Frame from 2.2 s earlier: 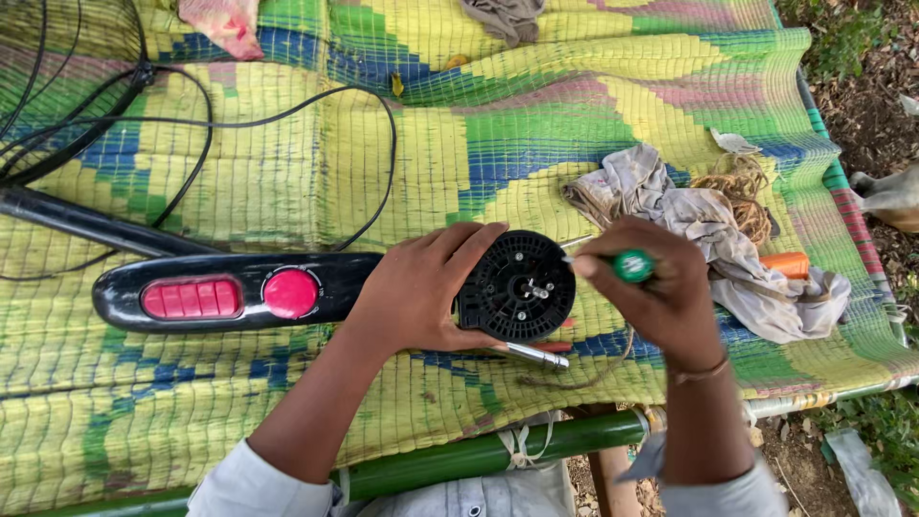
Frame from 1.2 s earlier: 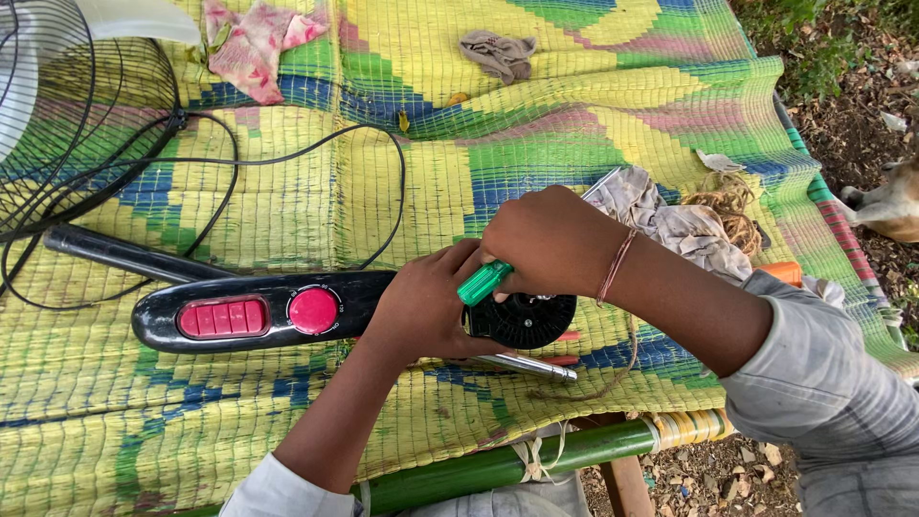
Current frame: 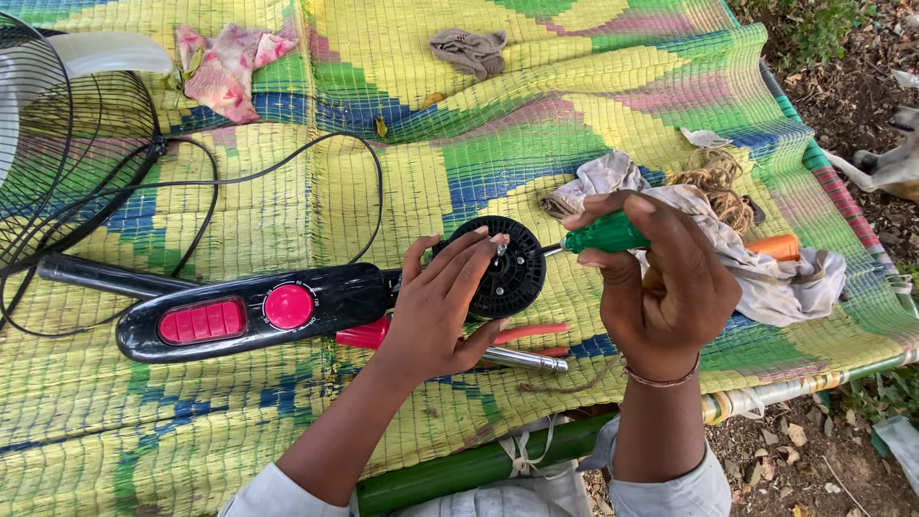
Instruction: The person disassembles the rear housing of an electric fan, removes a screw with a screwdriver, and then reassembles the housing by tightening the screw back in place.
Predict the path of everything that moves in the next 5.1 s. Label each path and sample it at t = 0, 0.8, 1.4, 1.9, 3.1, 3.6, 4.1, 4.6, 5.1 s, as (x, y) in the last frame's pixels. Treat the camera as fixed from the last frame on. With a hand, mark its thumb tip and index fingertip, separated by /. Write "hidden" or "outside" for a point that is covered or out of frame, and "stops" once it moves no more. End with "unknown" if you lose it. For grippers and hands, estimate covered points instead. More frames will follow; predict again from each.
green-handled screwdriver: (592, 237) (579, 248) (557, 204) (577, 198) (511, 162) (520, 161) (530, 168) (540, 155) (497, 183)
left hand: (504, 315)/(493, 243) (505, 317)/(496, 242) (510, 317)/(498, 240) (540, 253)/(519, 242) (518, 239)/(516, 229) (518, 241)/(517, 230) (516, 241)/(512, 229) (523, 241)/(520, 227) (524, 247)/(510, 244)
right hand: (602, 235)/(634, 191) (591, 254)/(618, 205) (542, 225)/(572, 150) (561, 222)/(630, 124) (524, 226)/(522, 209) (520, 227)/(524, 209) (515, 222)/(533, 211) (522, 218)/(524, 205) (625, 182)/(560, 101)

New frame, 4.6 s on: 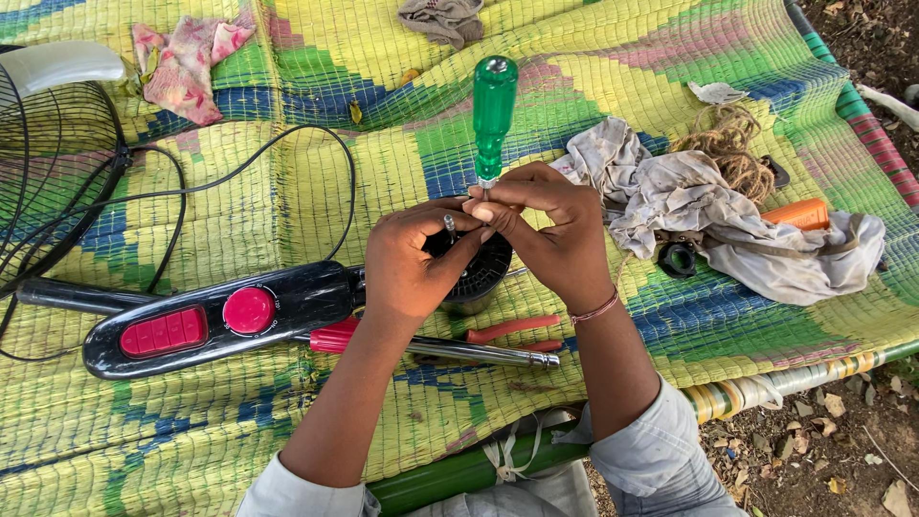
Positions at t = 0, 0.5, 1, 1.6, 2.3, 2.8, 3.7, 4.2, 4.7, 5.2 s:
green-handled screwdriver: (491, 141) (452, 174) (452, 199) (484, 138) (459, 164) (447, 169) (435, 191) (480, 137) (440, 168) (443, 177)
left hand: (485, 235)/(481, 220) (487, 242)/(472, 240) (488, 244)/(470, 238) (484, 238)/(474, 229) (480, 238)/(469, 225) (482, 238)/(472, 227) (476, 238)/(470, 219) (482, 237)/(471, 224) (481, 238)/(469, 221) (475, 254)/(456, 252)
right hand: (478, 211)/(478, 197) (542, 177)/(476, 82) (406, 89)/(448, 183) (450, 115)/(438, 51) (441, 166)/(445, 119) (458, 159)/(431, 109) (446, 200)/(430, 164) (445, 130)/(484, 82) (449, 205)/(422, 74) (395, 254)/(487, 269)

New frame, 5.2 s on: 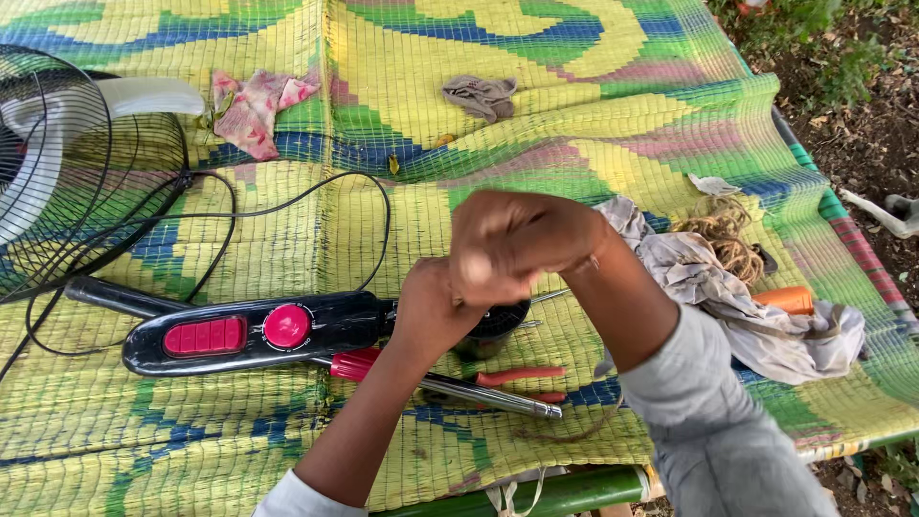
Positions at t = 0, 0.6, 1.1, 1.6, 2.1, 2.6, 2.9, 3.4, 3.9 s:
green-handled screwdriver: (499, 217) (502, 226) (544, 232) (536, 233) (528, 233) (500, 240) (522, 256) (530, 206) hidden
left hand: (500, 291)/(483, 288) (511, 295)/(497, 283) (504, 297)/(501, 284) (511, 300)/(506, 288) (488, 278)/(483, 252) (504, 289)/(499, 273) stops
right hand: (470, 271)/(533, 295) (468, 252)/(464, 273) (519, 190)/(529, 200) (528, 218)/(546, 249) (564, 120)/(536, 170) (475, 236)/(465, 204) (491, 239)/(486, 262) (504, 154)/(499, 196) (478, 143)/(458, 144)

